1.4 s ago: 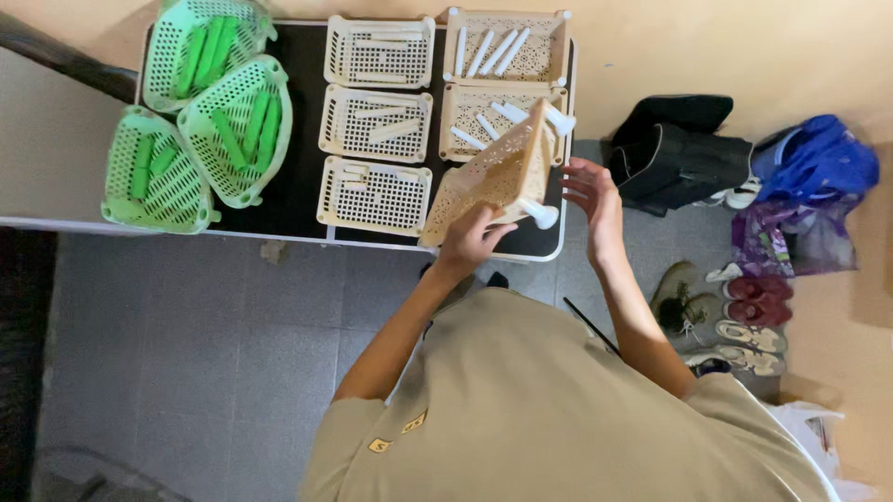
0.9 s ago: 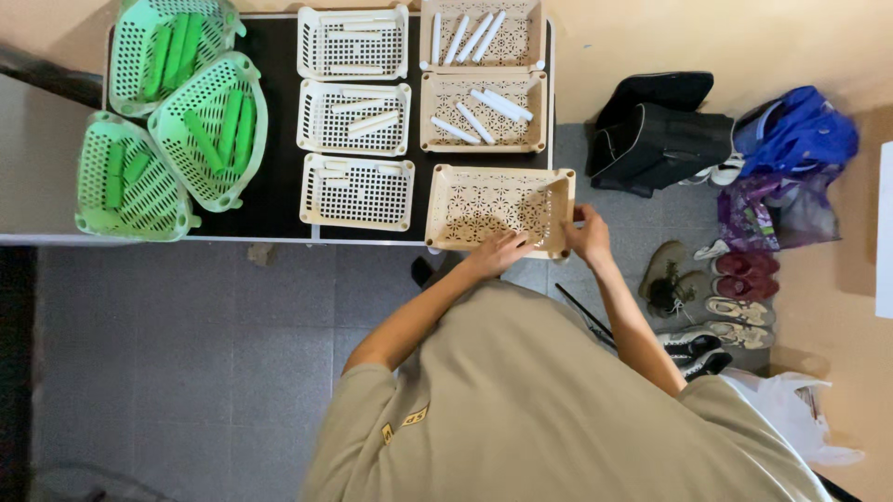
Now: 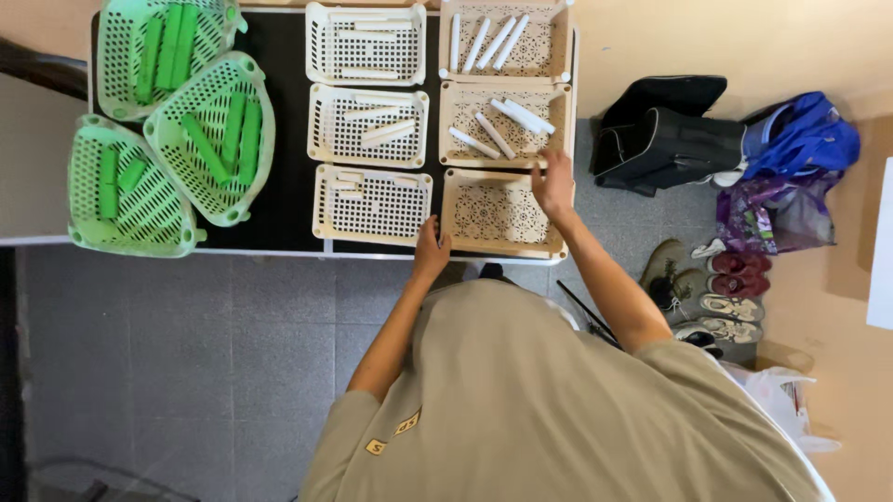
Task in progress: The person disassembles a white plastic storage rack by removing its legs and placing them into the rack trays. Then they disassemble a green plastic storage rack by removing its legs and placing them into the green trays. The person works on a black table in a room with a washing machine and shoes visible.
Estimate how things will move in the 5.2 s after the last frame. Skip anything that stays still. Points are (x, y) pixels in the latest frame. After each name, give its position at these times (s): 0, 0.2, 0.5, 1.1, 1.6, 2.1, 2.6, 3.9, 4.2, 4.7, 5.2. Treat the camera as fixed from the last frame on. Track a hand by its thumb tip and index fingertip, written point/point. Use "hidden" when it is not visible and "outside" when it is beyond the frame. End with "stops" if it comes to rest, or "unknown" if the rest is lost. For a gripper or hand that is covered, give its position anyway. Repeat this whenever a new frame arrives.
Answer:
beige perforated plastic tray: (504, 213) (508, 219) (516, 218) (517, 228) (518, 227) (516, 228) (515, 228) (499, 228) stops
white plastic rack leg: (494, 134) (494, 134) (495, 116) (461, 183) (457, 191) (452, 199) (434, 192) stops
white plastic rack leg: (473, 142) (473, 142) (473, 142) (473, 142) (473, 142) (473, 142) (457, 148) (433, 273) hidden hidden hidden
left hand: (449, 234)/(435, 214) (455, 231)/(446, 214) (463, 228)/(454, 212) (470, 209)/(459, 185) (471, 204)/(462, 201) (471, 206)/(462, 201) (472, 206)/(463, 199) (438, 260)/(444, 242) (441, 258)/(441, 230) (441, 260)/(439, 250) (441, 259)/(440, 255)
right hand: (535, 167)/(541, 154) (499, 149)/(507, 136) (503, 141)/(514, 131) (482, 194)/(482, 187) (471, 196)/(473, 192) (472, 196)/(481, 195) (472, 157)/(490, 168) (457, 268)/(454, 257) (445, 267)/(445, 259) stops

